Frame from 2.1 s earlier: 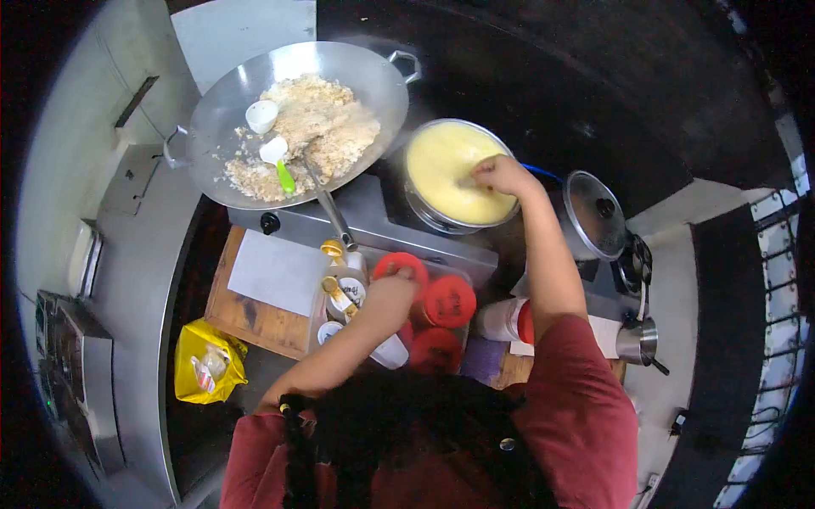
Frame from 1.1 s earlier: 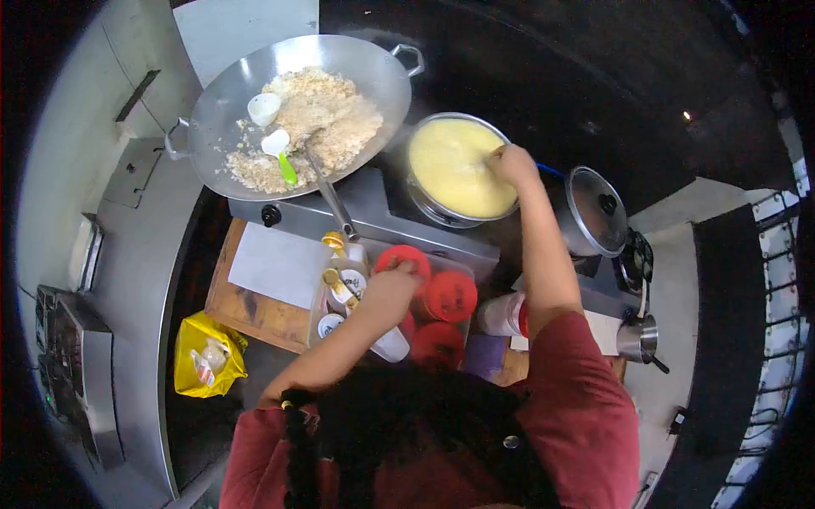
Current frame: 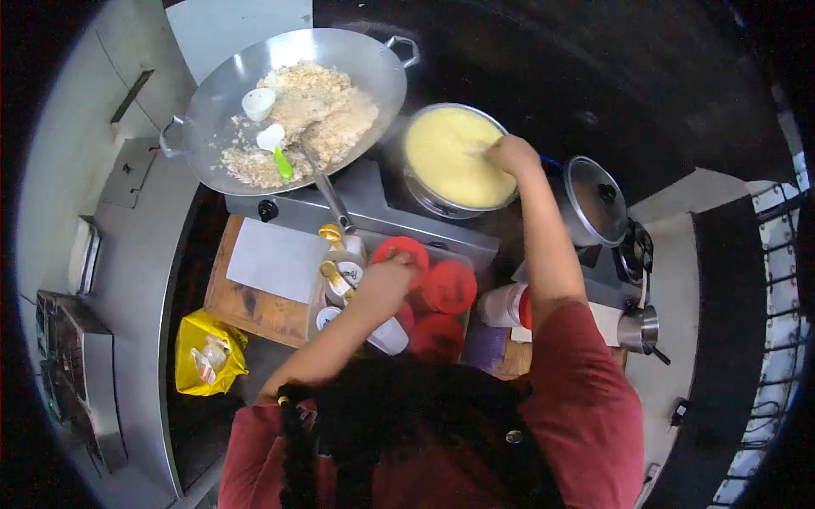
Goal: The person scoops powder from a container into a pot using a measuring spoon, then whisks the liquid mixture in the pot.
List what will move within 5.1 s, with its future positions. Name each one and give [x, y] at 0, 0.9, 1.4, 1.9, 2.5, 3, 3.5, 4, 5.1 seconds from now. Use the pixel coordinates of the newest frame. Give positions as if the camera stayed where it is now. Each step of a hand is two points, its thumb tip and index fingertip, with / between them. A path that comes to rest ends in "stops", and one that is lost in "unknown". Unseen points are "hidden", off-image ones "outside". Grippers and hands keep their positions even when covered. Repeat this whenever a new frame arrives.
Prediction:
metal wire whisk: [480, 154] [472, 168] [499, 161] [474, 156] [501, 164] [472, 156] [467, 166] [481, 157] [501, 174]
right hand: [491, 151]/[499, 152] [478, 157]/[484, 158] [495, 157]/[503, 155] [482, 159]/[489, 154] [500, 161]/[507, 159] [472, 155]/[481, 153] [464, 169]/[474, 161] [481, 152]/[490, 151] [500, 171]/[508, 167]

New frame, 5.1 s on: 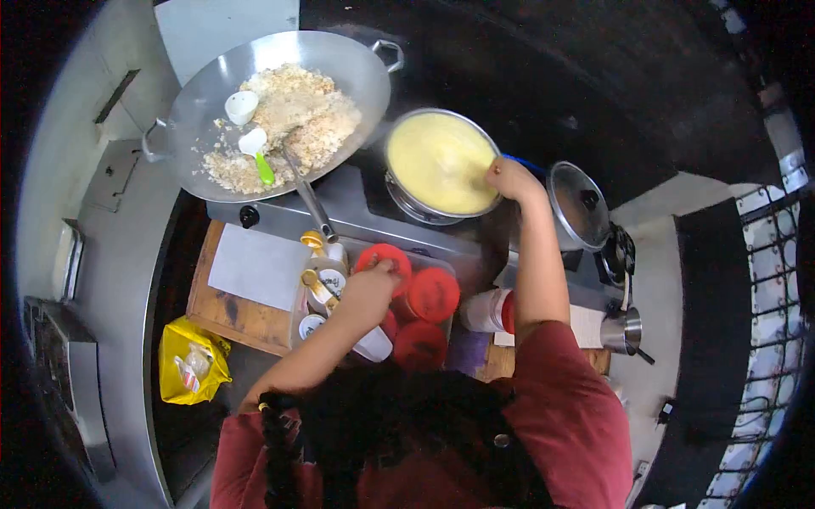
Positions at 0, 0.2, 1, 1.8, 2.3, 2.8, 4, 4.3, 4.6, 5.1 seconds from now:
metal wire whisk: [484, 181] [466, 185] [462, 167] [459, 169] [453, 157] [452, 182] [473, 166] [461, 187] [449, 173] [443, 173]
right hand: [483, 177]/[491, 174] [478, 181]/[486, 176] [466, 162]/[476, 160] [454, 159]/[461, 153] [460, 157]/[470, 161] [454, 176]/[460, 172] [464, 165]/[473, 163] [462, 179]/[465, 173] [453, 172]/[459, 169] [460, 180]/[458, 187]

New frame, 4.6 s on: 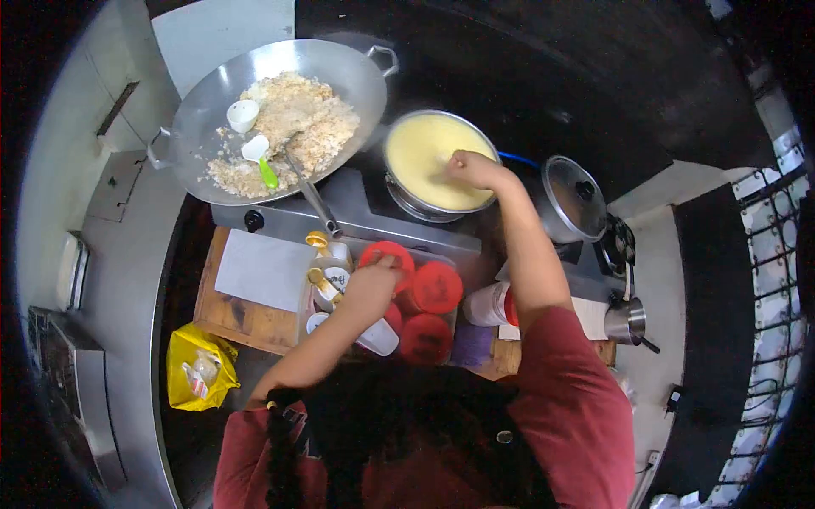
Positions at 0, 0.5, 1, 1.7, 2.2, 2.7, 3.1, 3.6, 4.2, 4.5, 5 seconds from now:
metal wire whisk: [446, 171] [440, 170] [477, 210] [484, 226] [485, 238] [437, 261] [423, 242] [430, 243] [445, 251] [444, 251] [476, 166]
left hand: [388, 287]/[399, 271] [389, 290]/[400, 276] [390, 293]/[398, 279] [405, 311]/[400, 291] [269, 320]/[276, 309] [249, 308]/[255, 304] [254, 310]/[260, 310] [270, 313]/[275, 312] [284, 312]/[289, 310] [289, 317]/[295, 315] [289, 314]/[278, 300]
right hand: [449, 169]/[455, 166] [457, 176]/[455, 183] [475, 242]/[486, 229] [480, 258]/[489, 242] [488, 265]/[497, 251] [444, 249]/[442, 252] [418, 223]/[421, 233] [431, 224]/[433, 231] [438, 228]/[448, 233] [443, 230]/[453, 231] [490, 143]/[492, 143]

